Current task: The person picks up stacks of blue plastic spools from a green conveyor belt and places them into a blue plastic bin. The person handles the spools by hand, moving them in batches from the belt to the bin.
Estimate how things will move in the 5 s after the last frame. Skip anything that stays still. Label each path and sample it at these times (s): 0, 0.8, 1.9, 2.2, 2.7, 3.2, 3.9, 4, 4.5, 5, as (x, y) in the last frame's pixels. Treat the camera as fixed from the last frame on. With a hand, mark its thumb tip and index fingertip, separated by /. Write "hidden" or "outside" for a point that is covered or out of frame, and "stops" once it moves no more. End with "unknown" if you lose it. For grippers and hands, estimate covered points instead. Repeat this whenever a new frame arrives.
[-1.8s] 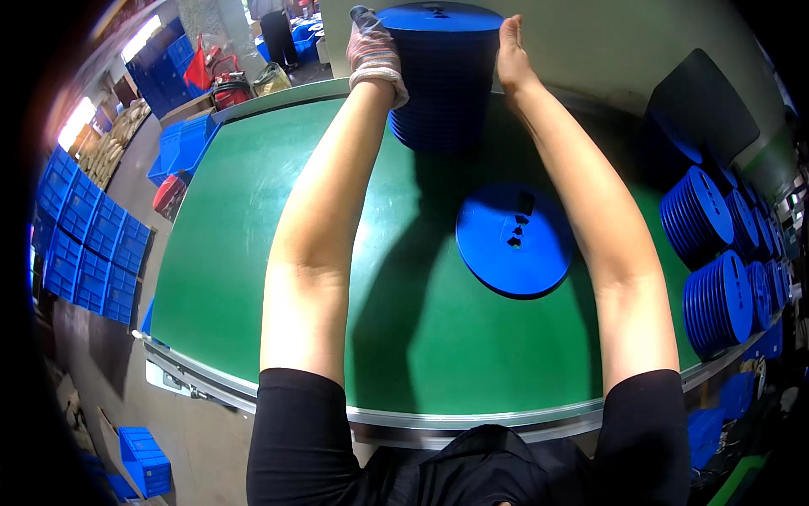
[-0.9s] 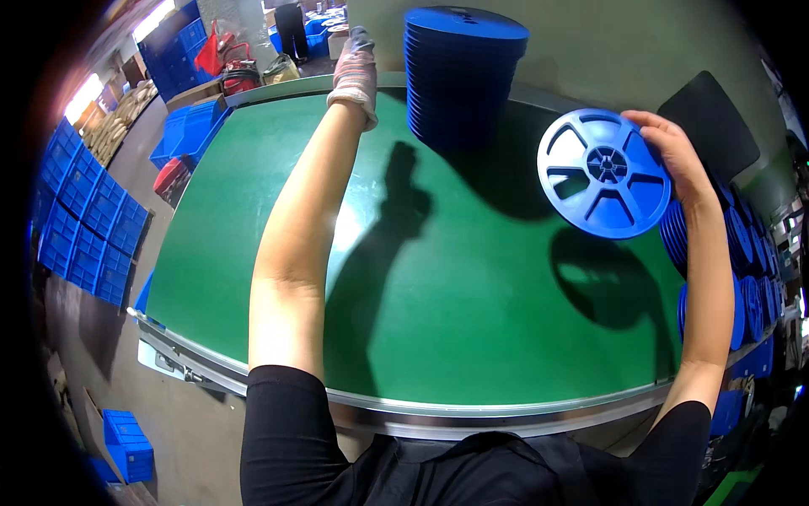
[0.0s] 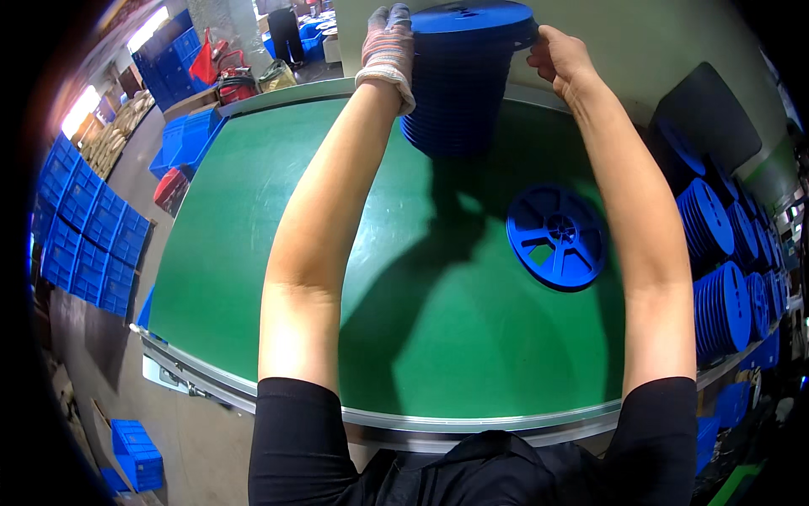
blue spool disc: (478, 30) (557, 208) (553, 212) (553, 212) (553, 212) (552, 210) (567, 224) (573, 225) (567, 229) (559, 224)
left hand: (404, 4)/(392, 10) (403, 31)/(393, 12) (395, 33)/(385, 21) (391, 33)/(383, 23) (303, 53)/(312, 57) (506, 227)/(501, 171) (538, 221)/(533, 186) (542, 226)/(540, 194) (536, 227)/(533, 196) (515, 206)/(530, 195)
right hand: (531, 32)/(525, 42) (611, 173)/(613, 187) (515, 42)/(520, 33) (533, 39)/(526, 35) (578, 183)/(585, 154) (582, 212)/(589, 185) (620, 202)/(615, 163) (629, 193)/(619, 164) (644, 183)/(622, 172) (620, 197)/(607, 180)

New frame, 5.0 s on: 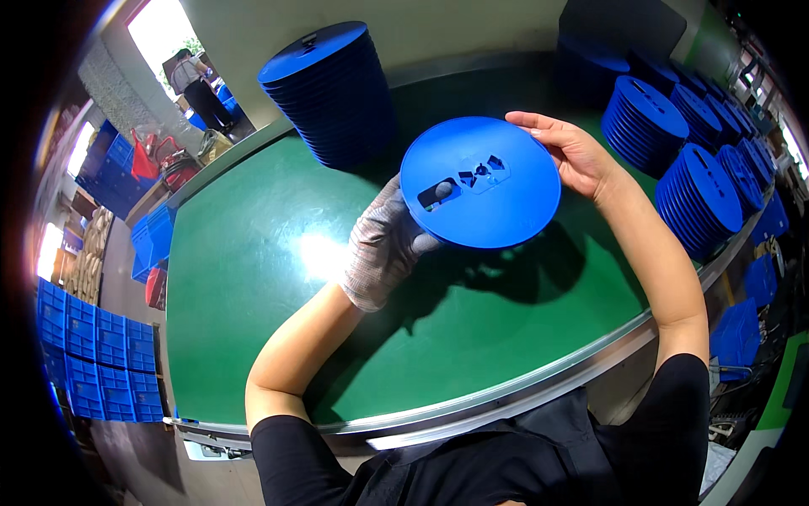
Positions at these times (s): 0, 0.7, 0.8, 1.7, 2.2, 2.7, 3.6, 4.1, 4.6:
blue spoked spool disc: hidden hidden (507, 233) (501, 183) (507, 155) outside (303, 44) (302, 46) (316, 41)
blue spool disc: (480, 181) (479, 168) (470, 159) (305, 53) (315, 47) (315, 47) hidden hidden hidden
left hand: (405, 189)/(429, 168) (414, 192)/(422, 160) (405, 183)/(412, 154) (259, 84)/(252, 91) (294, 64)/(245, 59) (251, 97)/(232, 102) (271, 62)/(252, 64) (268, 53)/(251, 56) (284, 148)/(299, 125)
right hand: (531, 129)/(513, 118) (533, 175)/(541, 174) (535, 174)/(543, 172) (545, 165)/(550, 159) (550, 122)/(549, 115) outside outside/(378, 5) outside (405, 67)/(397, 91)

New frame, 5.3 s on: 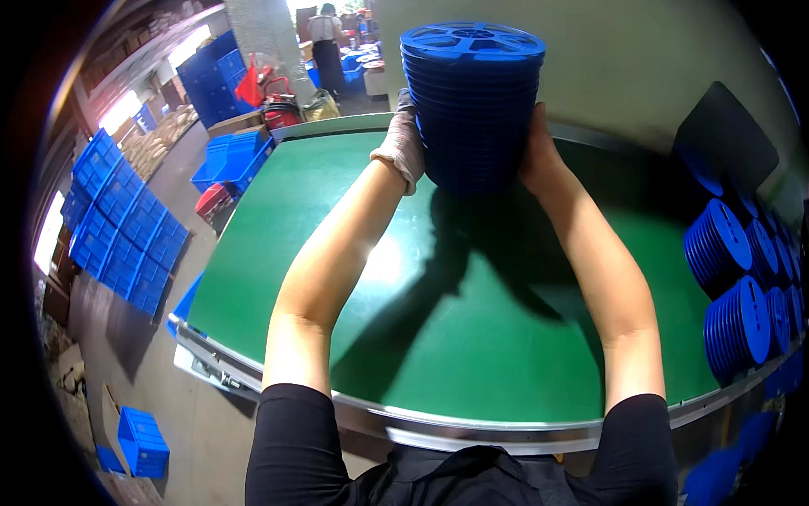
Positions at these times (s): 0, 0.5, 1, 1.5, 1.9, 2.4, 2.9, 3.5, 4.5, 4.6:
tall stack of blue spools: (471, 111) (296, 191) (130, 392) (154, 448) (206, 418) (224, 364) (253, 341) (245, 327) stops
blue spoked spool disc: (471, 42) (259, 30) hidden (127, 427) (209, 413) (243, 368) (276, 353) (271, 340) (219, 166) (211, 163)
left hand: (410, 87)/(440, 96) (183, 173)/(276, 146) (105, 401)/(100, 372) (148, 469)/(146, 448) (211, 444)/(211, 431) (211, 372)/(223, 364) (244, 345)/(254, 342) (249, 355)/(259, 357) (218, 412)/(221, 413) (222, 413)/(226, 415)
right hand: (540, 102)/(498, 103) (428, 89)/(343, 139) (117, 358)/(132, 380) (162, 433)/(165, 425) (221, 397)/(219, 398) (256, 351)/(252, 354) (295, 330)/(293, 334) (283, 320)/(287, 321) (232, 193)/(243, 197) (220, 226)/(232, 224)

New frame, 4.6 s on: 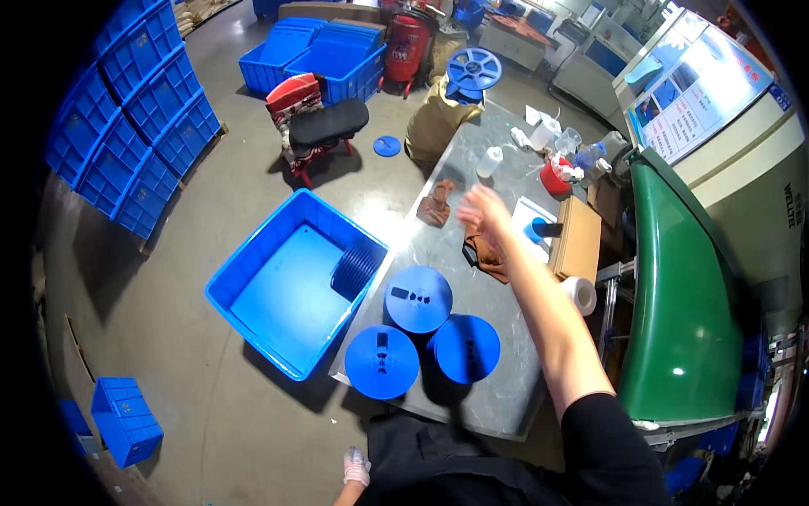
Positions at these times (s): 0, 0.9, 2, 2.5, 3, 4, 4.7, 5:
left hand: (359, 449)/(354, 446) (393, 444)/(386, 436) (633, 439)/(632, 431) (634, 427)/(635, 419) (659, 432)/(659, 425) (691, 433)/(690, 429) (723, 423)/(727, 420) (722, 423)/(727, 420)
right hand: (473, 188)/(474, 186) (524, 430)/(519, 420) (632, 474)/(631, 470) (677, 449)/(675, 447) (662, 448)/(660, 444) (700, 446)/(700, 445) (754, 413)/(756, 412) (760, 402)/(757, 401)

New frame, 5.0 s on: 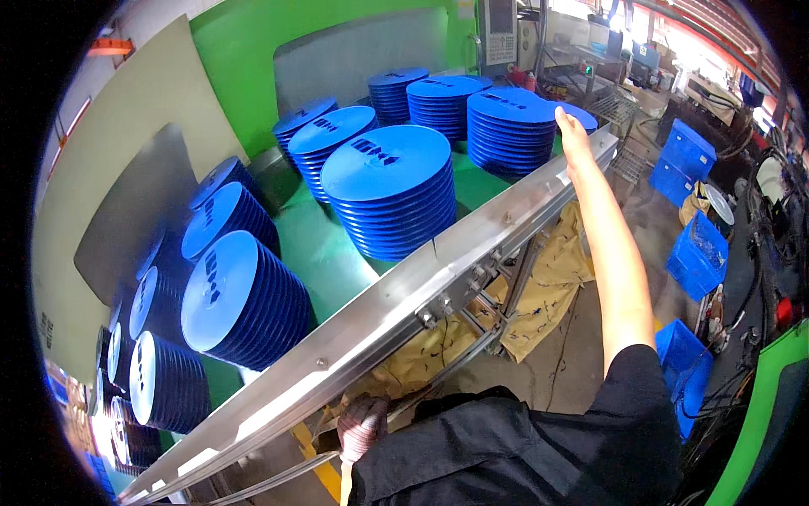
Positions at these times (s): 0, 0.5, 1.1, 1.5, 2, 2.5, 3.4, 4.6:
stack of blue spools: (511, 129) (511, 129) (465, 138) (453, 137) (472, 140) (476, 135) hidden (516, 129)
blue spool disc: hidden hidden hidden hidden (508, 137) (540, 104) (549, 343) hidden
left hand: (379, 418)/(385, 400) (469, 358)/(487, 338) (481, 112)/(460, 116) (452, 109)/(450, 111) (449, 115)/(441, 116) (472, 116)/(435, 116) (565, 129)/(566, 102) (514, 483)/(497, 482)
right hand: (557, 105)/(558, 112) (559, 108)/(555, 113) (548, 108)/(537, 110) (539, 112)/(538, 109) (533, 118)/(543, 126) (563, 90)/(562, 96) (571, 323)/(573, 325) (423, 442)/(422, 437)

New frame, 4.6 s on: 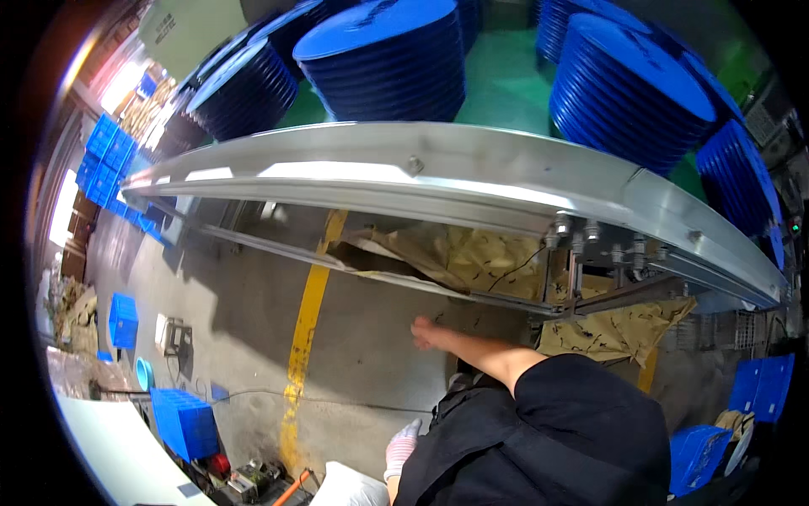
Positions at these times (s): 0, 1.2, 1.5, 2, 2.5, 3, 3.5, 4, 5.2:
short stack of blue spools: (717, 93) (717, 93) (717, 93) (717, 93) (694, 81) (703, 68) (749, 93) (743, 141) (733, 131)
blue spool disc: hidden hidden hidden hidden (745, 119) (745, 119) (754, 126) (764, 134) hidden
left hand: (423, 436)/(416, 420) (537, 361)/(551, 349) (527, 356)/(535, 334) (796, 237)/(767, 174) (659, 83)/(657, 61) (664, 64)/(659, 58) (745, 55)/(735, 65) (742, 102)/(724, 106) unknown
right hand: (409, 329)/(411, 324) (803, 253)/(792, 227) (773, 185)/(759, 171) (761, 119)/(749, 127) (719, 88)/(703, 91) (733, 84)/(721, 83) unknown

